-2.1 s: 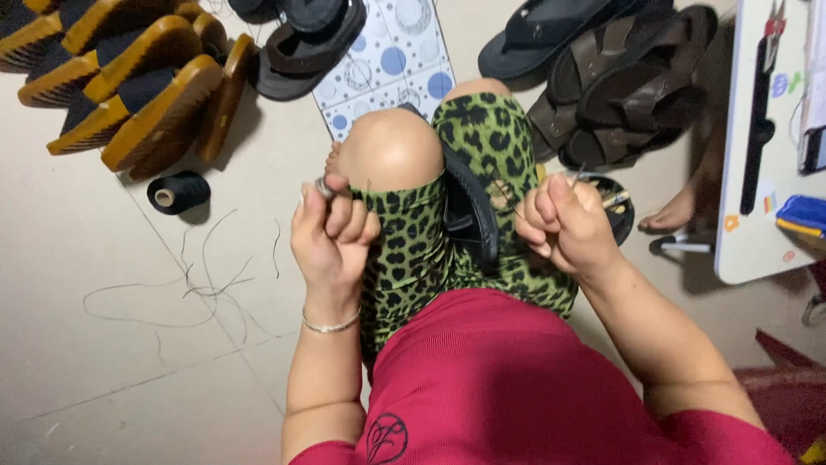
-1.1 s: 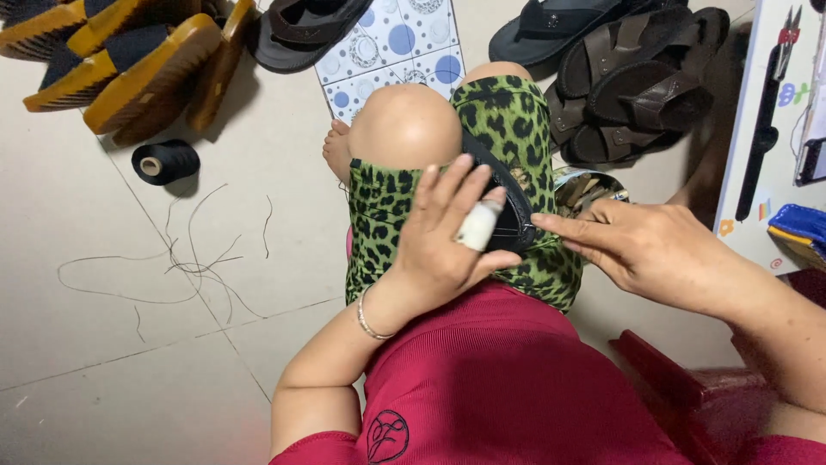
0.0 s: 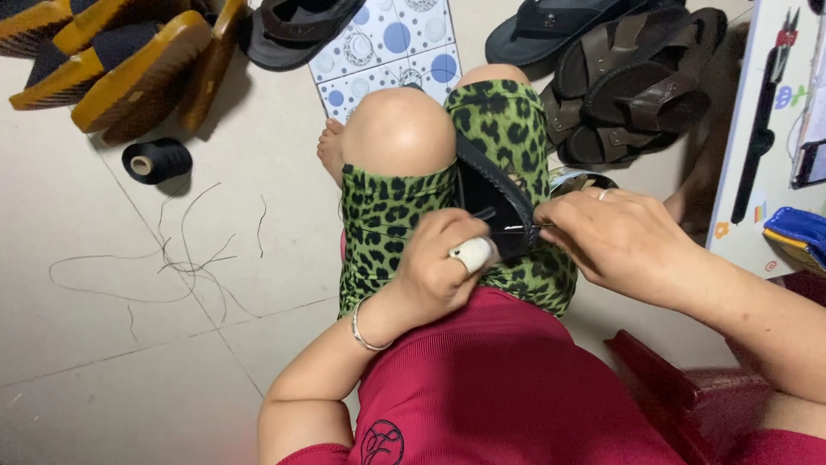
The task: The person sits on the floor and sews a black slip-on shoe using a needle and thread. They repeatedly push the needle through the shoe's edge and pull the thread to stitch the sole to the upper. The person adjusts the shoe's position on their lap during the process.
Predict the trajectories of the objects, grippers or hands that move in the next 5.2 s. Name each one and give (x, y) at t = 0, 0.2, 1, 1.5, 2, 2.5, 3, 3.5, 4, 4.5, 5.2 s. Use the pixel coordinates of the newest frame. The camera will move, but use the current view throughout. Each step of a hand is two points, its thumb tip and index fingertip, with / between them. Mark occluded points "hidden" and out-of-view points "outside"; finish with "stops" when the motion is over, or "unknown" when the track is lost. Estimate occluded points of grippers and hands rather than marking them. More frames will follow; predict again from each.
black sandal: (490, 191) (493, 191) (493, 191) (493, 191) (493, 191) (493, 191) (493, 191) (493, 191) (454, 165) (463, 126) (470, 114)
sewing awl needle: (519, 229) (518, 228) (593, 234) (603, 267) (511, 243) (807, 128) hidden hidden hidden hidden (519, 180)
black stitching thread: hidden hidden (541, 239) (555, 252) (505, 254) (650, 205) (387, 171) (378, 201) (370, 231) (316, 215) (322, 198)
left hand: (495, 258)/(489, 250) (496, 261)/(503, 248) (415, 211)/(402, 173) (458, 213)/(466, 193) (492, 257)/(503, 206) (447, 285)/(415, 290) (235, 192)/(278, 183) (478, 230)/(467, 218) (377, 220)/(399, 226) (312, 210)/(339, 215) (284, 180)/(306, 189)
right hand: (541, 235)/(545, 218) (541, 234)/(541, 215) (568, 239)/(559, 239) (570, 265)/(570, 293) (516, 251)/(502, 241) (776, 107)/(783, 90) (559, 264)/(542, 276) (549, 224)/(529, 247) (495, 186)/(479, 151) (487, 176)/(479, 145) (484, 175)/(483, 134)

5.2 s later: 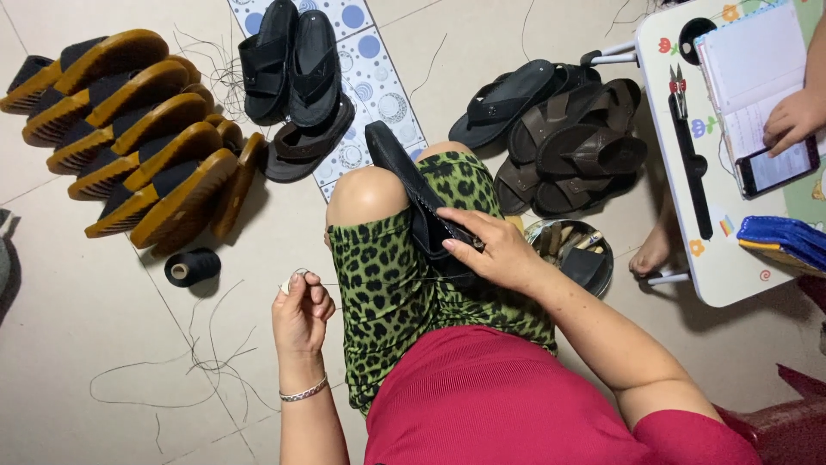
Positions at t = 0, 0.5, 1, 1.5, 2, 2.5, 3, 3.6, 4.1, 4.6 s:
black sandal: (423, 200) (420, 202) (422, 199) (437, 191) (440, 189) (440, 188) (438, 188) (412, 193) (399, 189) (390, 191)
sewing awl needle: (475, 243) (473, 243) hidden hidden hidden hidden hidden (478, 270) (470, 275) (464, 281)
left hand: (295, 275)/(313, 280) (355, 273)/(337, 261) (437, 307)/(424, 307) (410, 309)/(402, 305) (296, 293)/(288, 288) (435, 288)/(397, 241) (474, 291)/(441, 230) (468, 295)/(433, 228) (467, 295)/(432, 230) (465, 285)/(432, 231)
right hand: (446, 243)/(439, 213) (446, 244)/(438, 214) (447, 246)/(441, 215) (449, 245)/(442, 211) (450, 244)/(444, 211) (452, 241)/(448, 209) (451, 238)/(444, 207) (505, 280)/(483, 262) (506, 282)/(476, 271) (486, 277)/(477, 272)

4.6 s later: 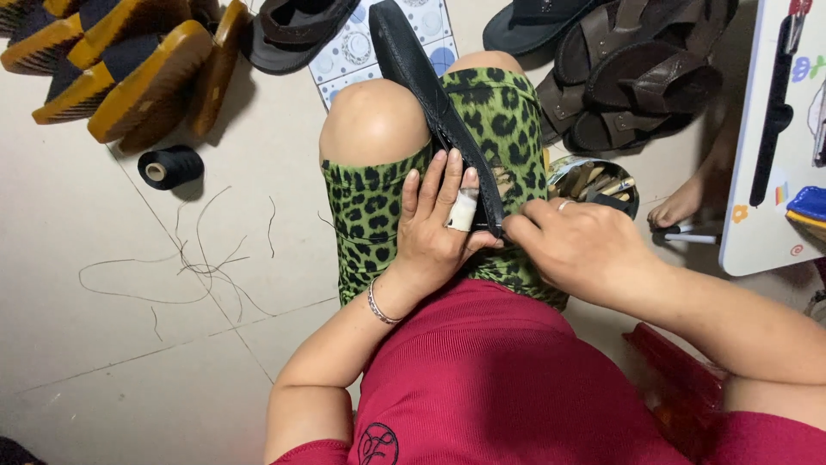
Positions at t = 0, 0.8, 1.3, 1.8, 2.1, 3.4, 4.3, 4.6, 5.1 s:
black sandal: (436, 119) (442, 131) (442, 131) (442, 131) (442, 131) (442, 131) (433, 116) (451, 126) (459, 132)
sewing awl needle: (502, 234) (495, 226) (543, 231) (491, 251) (822, 141) (534, 224) (515, 223) (509, 222) (519, 225)
black stitching thread: (325, 220) (442, 229) (522, 236) (482, 250) (649, 177) (372, 218) (321, 205) (321, 205) (424, 215)
left hand: (503, 240)/(475, 171) (485, 243)/(488, 214) (491, 234)/(486, 189) (485, 263)/(487, 228) (455, 282)/(442, 295) (268, 201)/(256, 202) (512, 240)/(483, 178) (495, 243)/(488, 227) (502, 243)/(504, 217)
right hand: (529, 233)/(519, 226) (525, 238)/(512, 219) (553, 241)/(543, 247) (503, 257)/(489, 250) (767, 116)/(776, 115) (567, 244)/(533, 205) (540, 230)/(522, 221) (530, 227)/(528, 214) (559, 244)/(541, 233)

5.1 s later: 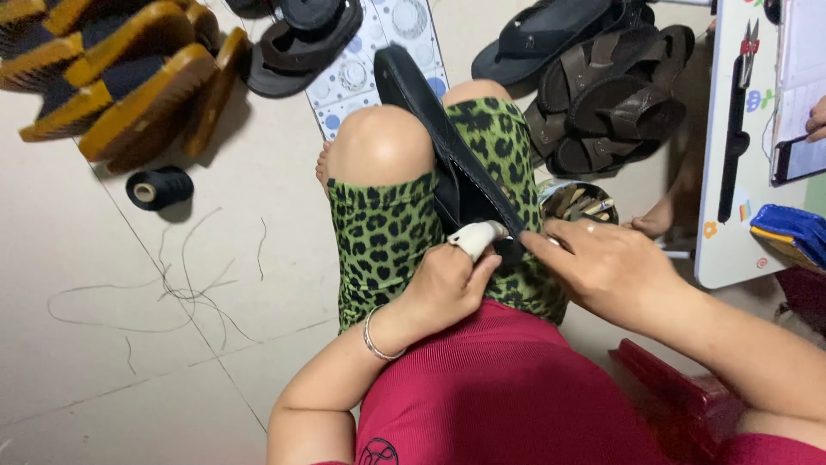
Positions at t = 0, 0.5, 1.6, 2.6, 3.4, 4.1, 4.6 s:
sewing awl needle: (514, 238) hidden hidden (635, 165) (525, 241) (511, 239) (512, 239)
black stitching thread: (424, 228) (527, 238) hidden (378, 246) (328, 261) (328, 261) (493, 239)
left hand: (498, 255)/(499, 231) (475, 236)/(482, 212) (461, 261)/(478, 219) (336, 243)/(352, 232) (527, 267)/(493, 199) (504, 264)/(486, 223) (495, 256)/(500, 233)
right hand: (552, 255)/(535, 244) (561, 251)/(555, 277) (549, 210)/(549, 171) (601, 193)/(605, 133) (575, 253)/(532, 235) (526, 248)/(521, 225) (555, 249)/(529, 234)

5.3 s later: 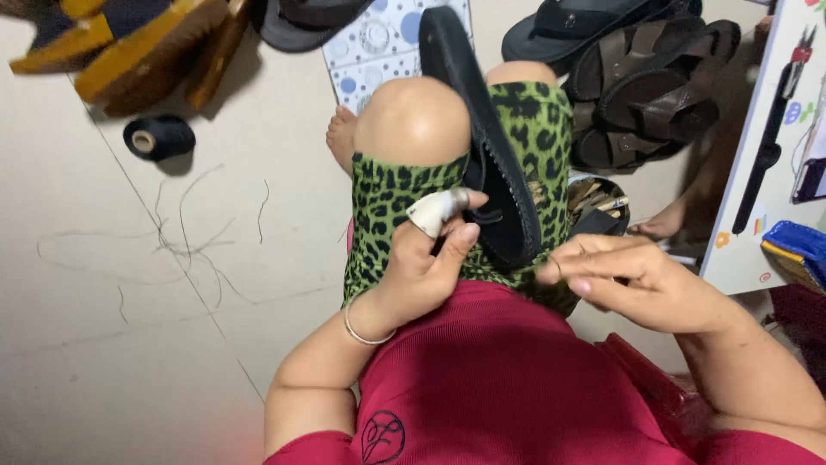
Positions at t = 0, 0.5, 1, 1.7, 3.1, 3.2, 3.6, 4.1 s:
black sandal: (485, 137) (485, 137) (485, 137) (485, 137) (485, 137) (485, 137) (476, 121) (473, 119)
sewing awl needle: (679, 174) (802, 131) (576, 251) (567, 261) (522, 226) (519, 224) (522, 225) (525, 228)
black stitching thread: (547, 264) (647, 182) (400, 247) (526, 251) (407, 217) (440, 217) (330, 194) (330, 194)
left hand: (476, 231)/(484, 203) (458, 272)/(428, 279) (221, 244)/(236, 189) (436, 253)/(459, 227) (298, 176)/(267, 166) (390, 188)/(359, 158) (520, 254)/(491, 181) (521, 255)/(491, 185)
right hand: (568, 281)/(538, 274) (767, 116)/(765, 100) (559, 256)/(550, 252) (569, 271)/(558, 262) (562, 246)/(528, 218) (562, 246)/(525, 219) (567, 244)/(526, 219) (580, 240)/(531, 221)

